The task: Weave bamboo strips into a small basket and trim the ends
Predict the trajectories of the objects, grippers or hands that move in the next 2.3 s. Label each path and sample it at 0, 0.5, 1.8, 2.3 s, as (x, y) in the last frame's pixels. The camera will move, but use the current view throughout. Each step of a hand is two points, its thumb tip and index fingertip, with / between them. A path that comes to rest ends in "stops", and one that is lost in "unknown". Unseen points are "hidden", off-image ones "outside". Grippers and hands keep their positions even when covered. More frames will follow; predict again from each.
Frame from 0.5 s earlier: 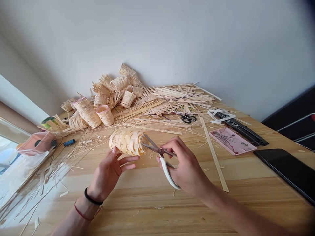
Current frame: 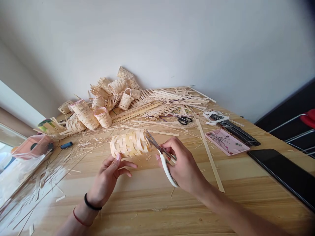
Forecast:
small woven bamboo basket: (130, 144) (129, 144) (123, 159) (133, 170)
white-handled scissors: (163, 155) (161, 157) (160, 162) (157, 170)
left hand: (122, 156)/(127, 159) (125, 158)/(129, 156) (135, 173)/(119, 147) (147, 200)/(132, 154)
right hand: (160, 154)/(163, 154) (156, 155)/(162, 155) (157, 163)/(151, 152) (161, 172)/(145, 158)

